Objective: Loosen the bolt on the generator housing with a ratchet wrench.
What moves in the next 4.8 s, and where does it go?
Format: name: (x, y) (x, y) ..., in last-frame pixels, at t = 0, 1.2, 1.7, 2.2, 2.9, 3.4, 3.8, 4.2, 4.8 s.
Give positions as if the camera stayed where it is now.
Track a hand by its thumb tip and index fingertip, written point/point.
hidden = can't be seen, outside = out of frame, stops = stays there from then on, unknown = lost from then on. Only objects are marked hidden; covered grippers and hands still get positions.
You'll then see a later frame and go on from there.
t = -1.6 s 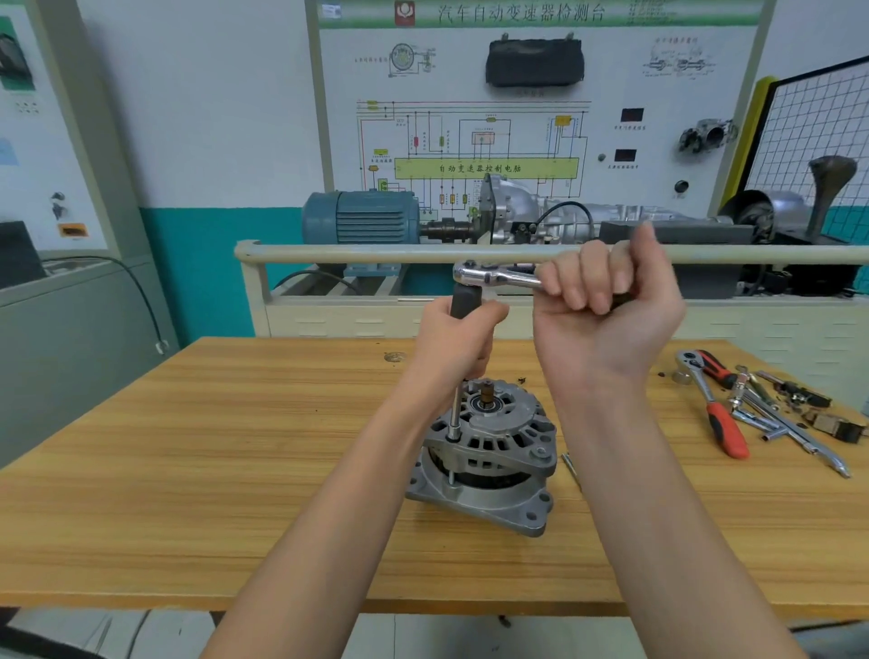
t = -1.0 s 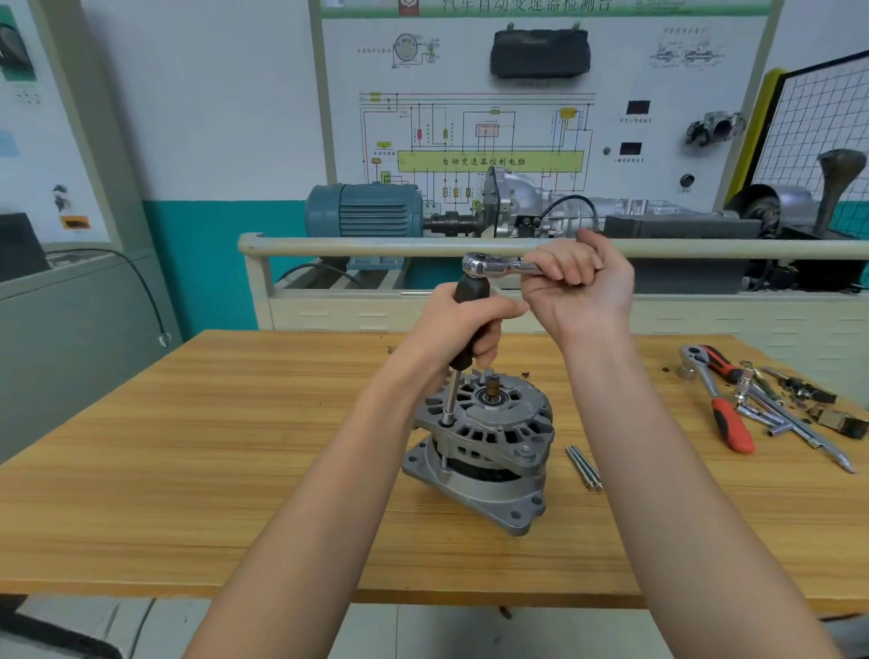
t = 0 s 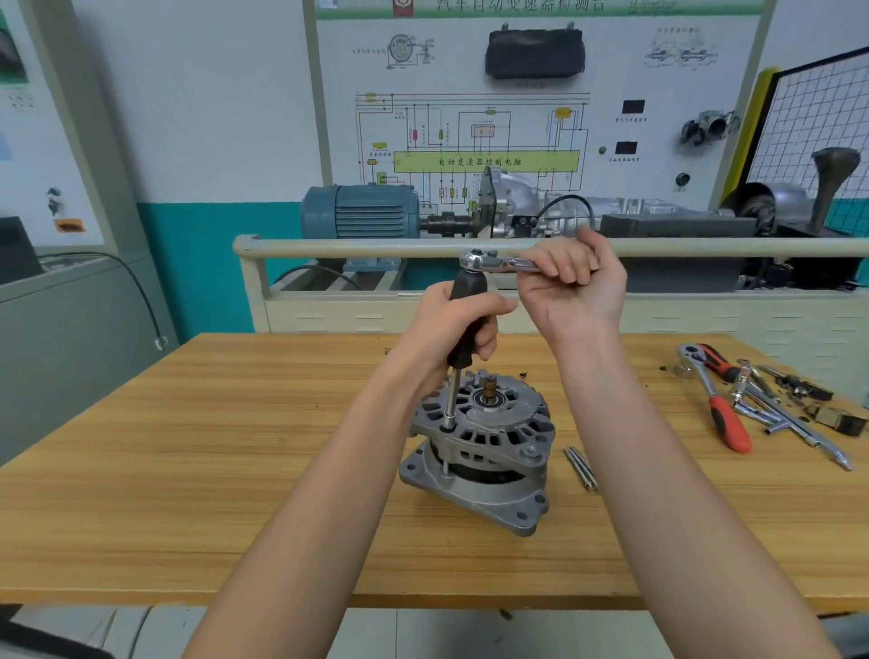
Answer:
red-handled ratchet wrench: (530, 264) (536, 263) (546, 275) (533, 261) (533, 263) (526, 287) (521, 261) (534, 277) (522, 262)
left hand: (513, 307)/(482, 321) (517, 298)/(478, 318) (494, 301)/(470, 311) (501, 293)/(470, 318) (510, 306)/(474, 324) (490, 293)/(469, 310) (503, 305)/(478, 319) (483, 298)/(459, 314) (508, 295)/(467, 318)
right hand: (570, 228)/(596, 271) (576, 229)/(604, 269) (562, 220)/(568, 287) (571, 218)/(598, 264) (578, 225)/(603, 271) (524, 240)/(530, 299) (564, 224)/(591, 270) (563, 229)/(571, 287) (559, 223)/(586, 264)

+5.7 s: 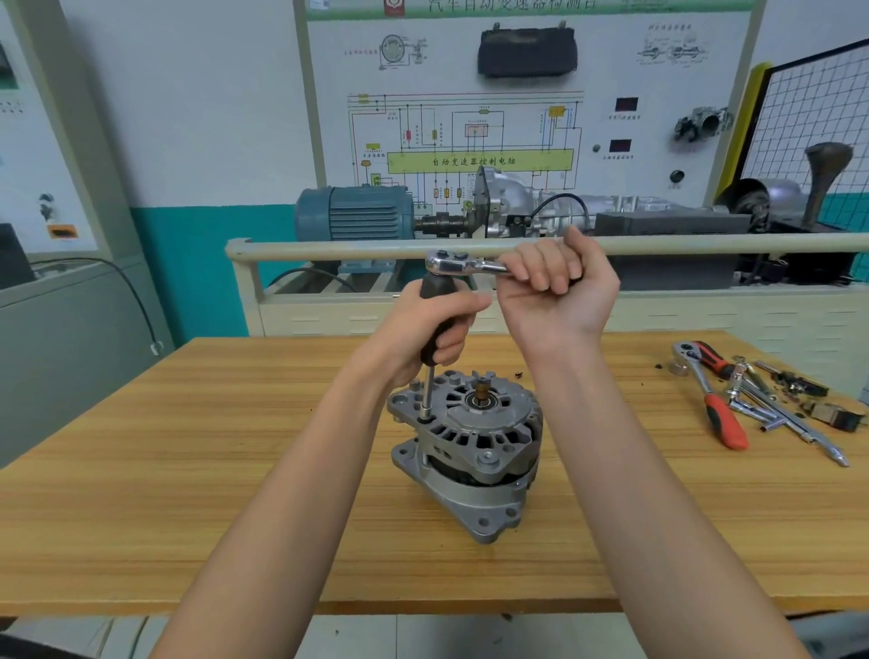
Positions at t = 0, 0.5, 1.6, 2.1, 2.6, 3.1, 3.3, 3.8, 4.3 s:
red-handled ratchet wrench: (512, 269) (499, 289) (525, 259) (533, 264) (534, 265) (510, 258) (526, 269) (513, 261) (526, 270)
black-handled socket driver: (430, 345) (436, 344) (445, 351) stops
left hand: (488, 299)/(461, 319) (477, 298)/(471, 304) (486, 300)/(457, 319) (493, 298)/(457, 323) (494, 308)/(459, 324) (479, 343)/(460, 397) (470, 343)/(456, 396) (492, 364)/(451, 408) (483, 351)/(450, 399)
right hand: (557, 232)/(578, 278) (493, 251)/(486, 297) (542, 202)/(558, 261) (568, 218)/(590, 270) (570, 214)/(592, 271) (542, 220)/(572, 257) (557, 220)/(570, 274) (558, 213)/(587, 265) (560, 218)/(567, 277)

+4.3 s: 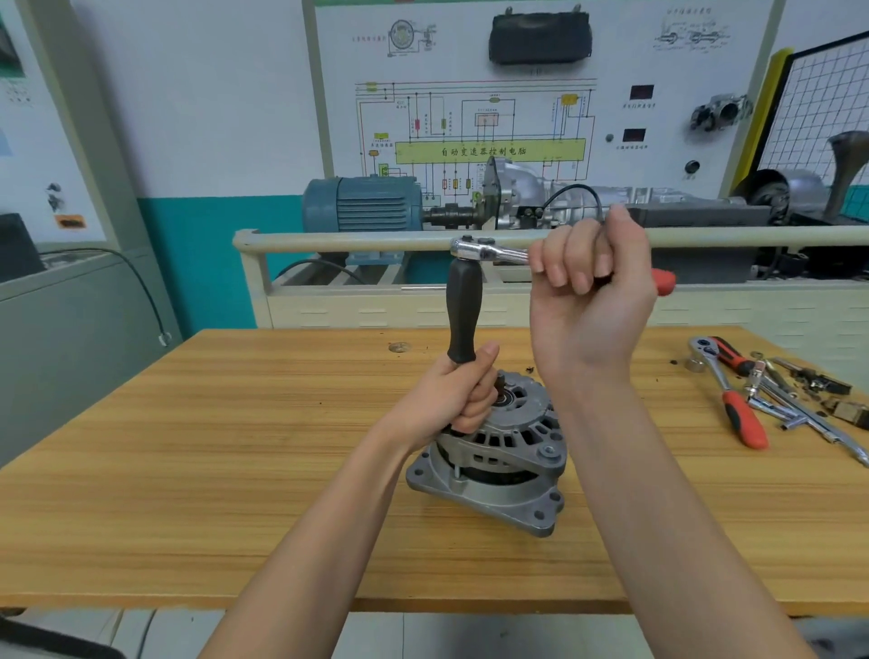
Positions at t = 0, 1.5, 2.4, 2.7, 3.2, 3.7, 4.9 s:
red-handled ratchet wrench: (554, 262) (542, 249) (543, 250) (550, 251) (547, 254) (546, 263) (562, 262)
left hand: (501, 346)/(467, 395) (517, 357)/(472, 404) (504, 342)/(480, 400) (485, 328)/(469, 389) (494, 335)/(480, 397) (491, 331)/(474, 391) (484, 330)/(474, 385)
right hand: (591, 208)/(600, 270) (585, 202)/(619, 249) (589, 201)/(619, 252) (583, 198)/(607, 254) (579, 189)/(602, 258) (562, 203)/(573, 262) (579, 196)/(584, 268)

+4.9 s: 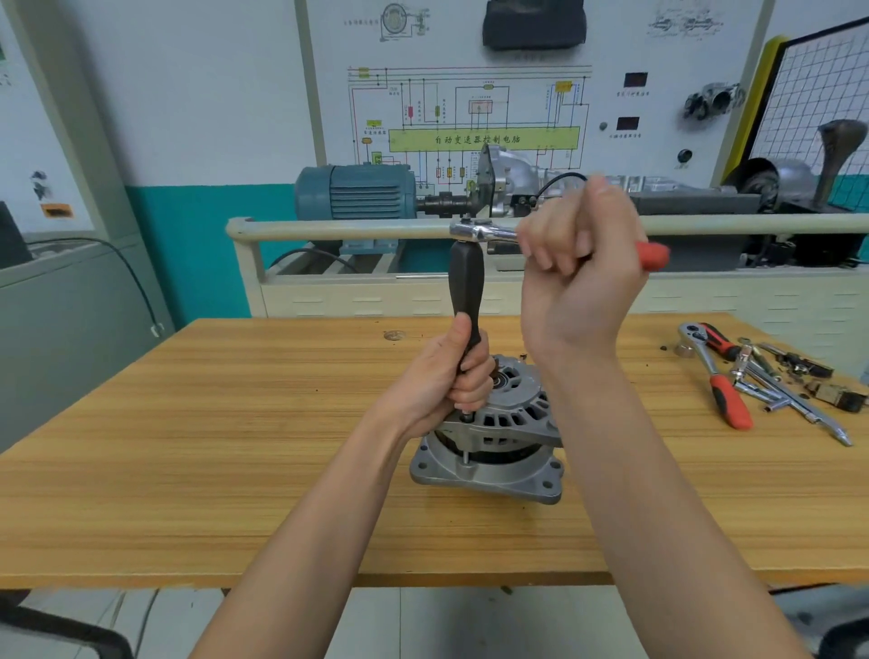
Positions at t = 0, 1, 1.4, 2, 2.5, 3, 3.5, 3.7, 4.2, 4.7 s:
red-handled ratchet wrench: (554, 242) (541, 236) (526, 235) (523, 232) (520, 246) (542, 233) (555, 233) (537, 230) (549, 254) (534, 232)
black-handled socket driver: (467, 327) (454, 326) (448, 322) (451, 325) (452, 326) (459, 326) (466, 328) (472, 329) (463, 327) (459, 325)
left hand: (478, 312)/(469, 366) (497, 301)/(465, 317) (488, 279)/(454, 300) (506, 287)/(473, 304) (485, 278)/(468, 289) (504, 285)/(466, 307) (505, 294)/(480, 304) (530, 288)/(497, 309) (498, 278)/(484, 295) (508, 275)/(465, 297)
right hand: (570, 177)/(575, 247) (576, 177)/(598, 236) (569, 195)/(594, 240) (567, 195)/(596, 231) (513, 185)/(522, 243) (580, 197)/(607, 239) (586, 175)/(611, 230) (575, 188)/(608, 229) (548, 201)/(557, 250) (574, 194)/(604, 234)

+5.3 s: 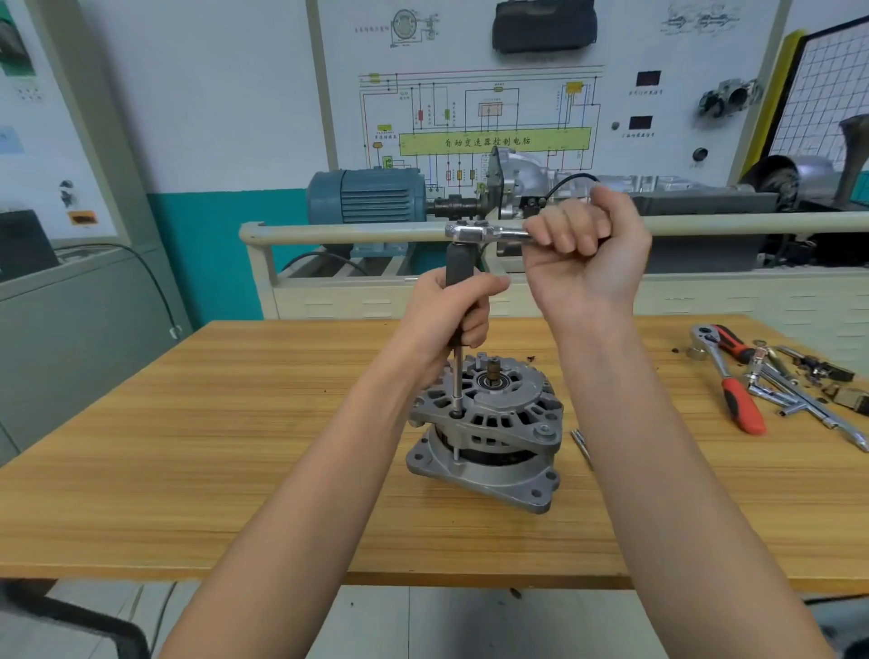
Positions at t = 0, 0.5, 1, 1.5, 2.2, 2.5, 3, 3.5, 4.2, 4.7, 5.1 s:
red-handled ratchet wrench: (535, 234) (542, 245) (524, 232) (532, 251) (522, 255) (513, 235) (523, 245) (518, 234) (535, 239) (536, 242) (526, 236)
left hand: (505, 287)/(474, 301) (486, 285)/(466, 299) (515, 286)/(471, 315) (489, 288)/(464, 299) (479, 272)/(458, 290) (488, 273)/(460, 299) (476, 273)/(453, 285) (504, 277)/(464, 298) (496, 279)/(465, 285) (489, 277)/(463, 291) (490, 285)/(461, 297)
right hand: (577, 186)/(607, 235) (564, 192)/(571, 248) (565, 188)/(599, 226) (545, 198)/(552, 253) (537, 208)/(544, 254) (559, 185)/(582, 235) (548, 192)/(554, 243) (565, 195)/(591, 239) (562, 184)/(566, 241) (563, 193)/(565, 247) (557, 180)/(567, 240)

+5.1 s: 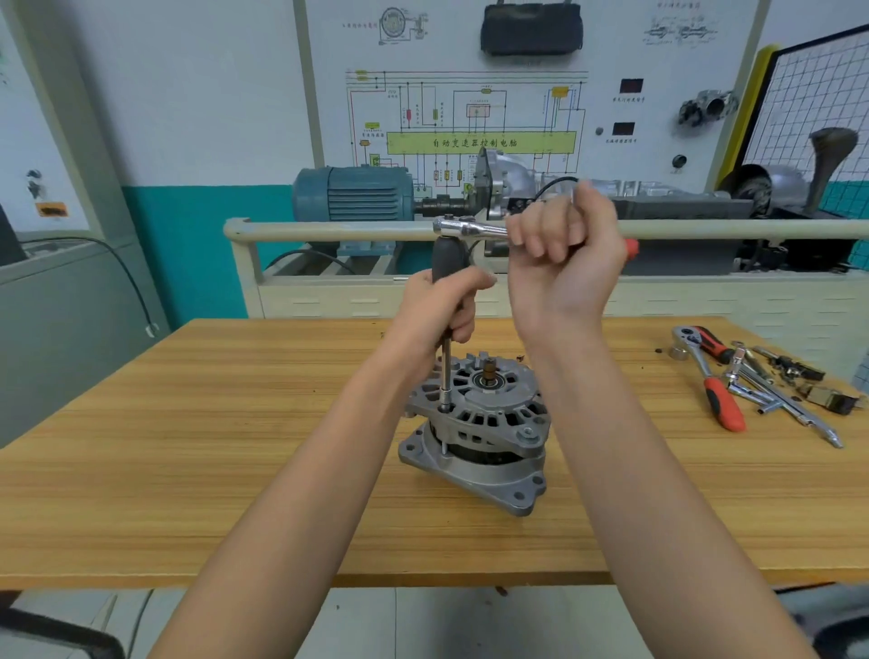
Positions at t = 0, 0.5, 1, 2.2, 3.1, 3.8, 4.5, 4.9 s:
left hand: (489, 284)/(461, 296) (486, 272)/(457, 284) (499, 277)/(469, 293) (485, 276)/(460, 286) (483, 267)/(464, 279) (494, 276)/(456, 289) (512, 285)/(472, 300) (490, 269)/(469, 283)
right hand: (560, 182)/(572, 240) (551, 186)/(551, 244) (570, 188)/(595, 235) (574, 195)/(592, 247) (567, 190)/(576, 244) (568, 192)/(594, 236) (574, 191)/(605, 230) (539, 200)/(549, 245)

